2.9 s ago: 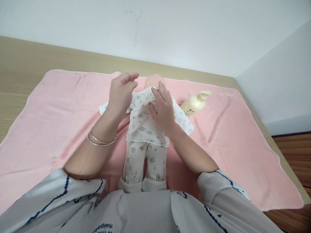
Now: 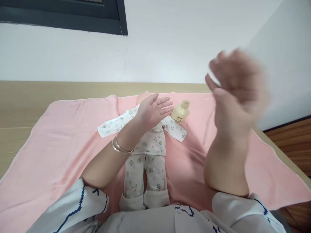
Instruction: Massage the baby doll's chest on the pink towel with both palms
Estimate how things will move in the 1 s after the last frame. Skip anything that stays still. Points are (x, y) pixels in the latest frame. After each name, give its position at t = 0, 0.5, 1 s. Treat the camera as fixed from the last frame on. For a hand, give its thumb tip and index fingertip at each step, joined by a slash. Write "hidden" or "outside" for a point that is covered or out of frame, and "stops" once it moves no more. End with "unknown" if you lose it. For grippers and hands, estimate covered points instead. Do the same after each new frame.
left hand: (160, 92)/(171, 96) (165, 91)/(182, 94) (145, 103)/(155, 105)
right hand: (217, 85)/(216, 62) (178, 95)/(175, 101) (170, 98)/(176, 100)

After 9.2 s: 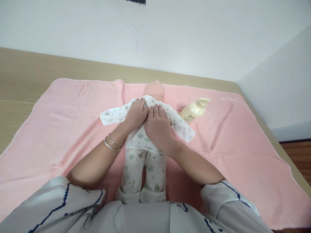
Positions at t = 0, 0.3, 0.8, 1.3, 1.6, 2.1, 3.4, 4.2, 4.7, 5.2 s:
left hand: (145, 105)/(149, 107) (147, 104)/(148, 102) (148, 110)/(151, 104) (145, 102)/(148, 107) (148, 108)/(150, 105) (144, 104)/(149, 104) (143, 104)/(148, 101) (143, 104)/(148, 101) (143, 103)/(147, 98) (173, 88)/(184, 91)
right hand: (148, 117)/(151, 105) (154, 108)/(154, 100) (154, 107)/(157, 99) (149, 119)/(151, 107) (153, 108)/(159, 100) (145, 121)/(148, 107) (155, 109)/(149, 97) (153, 109)/(149, 96) (156, 112)/(151, 101) (204, 80)/(203, 71)

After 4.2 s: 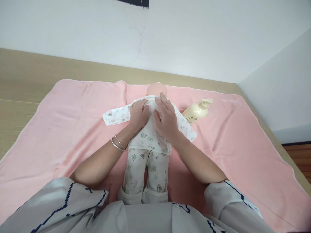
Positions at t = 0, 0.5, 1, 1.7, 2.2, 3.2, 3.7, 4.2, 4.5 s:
left hand: (146, 105)/(150, 102) (145, 104)/(149, 98) (176, 89)/(186, 92) (182, 86)/(199, 87) (162, 99)/(177, 101) unknown
right hand: (156, 110)/(151, 97) (159, 113)/(154, 102) (207, 82)/(205, 73) (193, 85)/(187, 95) (191, 87)/(189, 95) (148, 162)/(174, 90) (198, 125)/(194, 72) unknown

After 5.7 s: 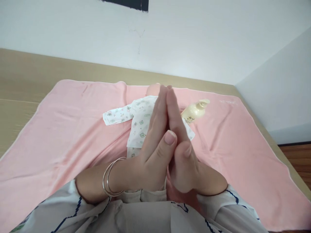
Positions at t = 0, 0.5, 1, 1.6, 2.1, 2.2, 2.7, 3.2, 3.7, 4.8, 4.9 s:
left hand: (178, 132)/(183, 90) (146, 98)/(151, 91) (148, 106)/(151, 102) (146, 106)/(146, 100) (150, 112)/(150, 108) (149, 112)/(152, 111) (148, 107)/(148, 101) (148, 110)/(150, 109) (148, 108)/(147, 100) (148, 108)/(150, 110) (148, 107)/(150, 109)
right hand: (170, 140)/(167, 88) (156, 105)/(150, 93) (151, 113)/(158, 102) (152, 114)/(159, 104) (155, 108)/(162, 99) (155, 109)/(162, 100) (153, 111)/(155, 104) (152, 113)/(159, 103) (154, 109)/(158, 102) (152, 114)/(155, 106) (152, 113)/(155, 106)

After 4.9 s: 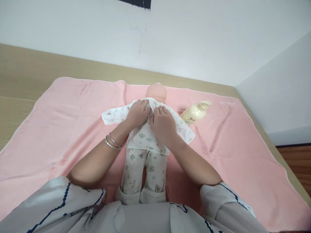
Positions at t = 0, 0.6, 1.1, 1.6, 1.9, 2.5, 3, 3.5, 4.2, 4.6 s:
left hand: (149, 108)/(150, 109) (151, 108)/(154, 105) (149, 106)/(148, 101) (150, 107)/(151, 103) (150, 108)/(151, 105) (148, 107)/(148, 102) (152, 109)/(152, 103) (149, 105)/(150, 104) unknown
right hand: (152, 114)/(155, 106) (156, 109)/(160, 102) (153, 109)/(156, 104) (156, 107)/(161, 102) (156, 108)/(162, 102) (154, 110)/(158, 103) (157, 106)/(162, 99) (154, 110)/(157, 102) (154, 114)/(157, 104) (157, 109)/(158, 104)

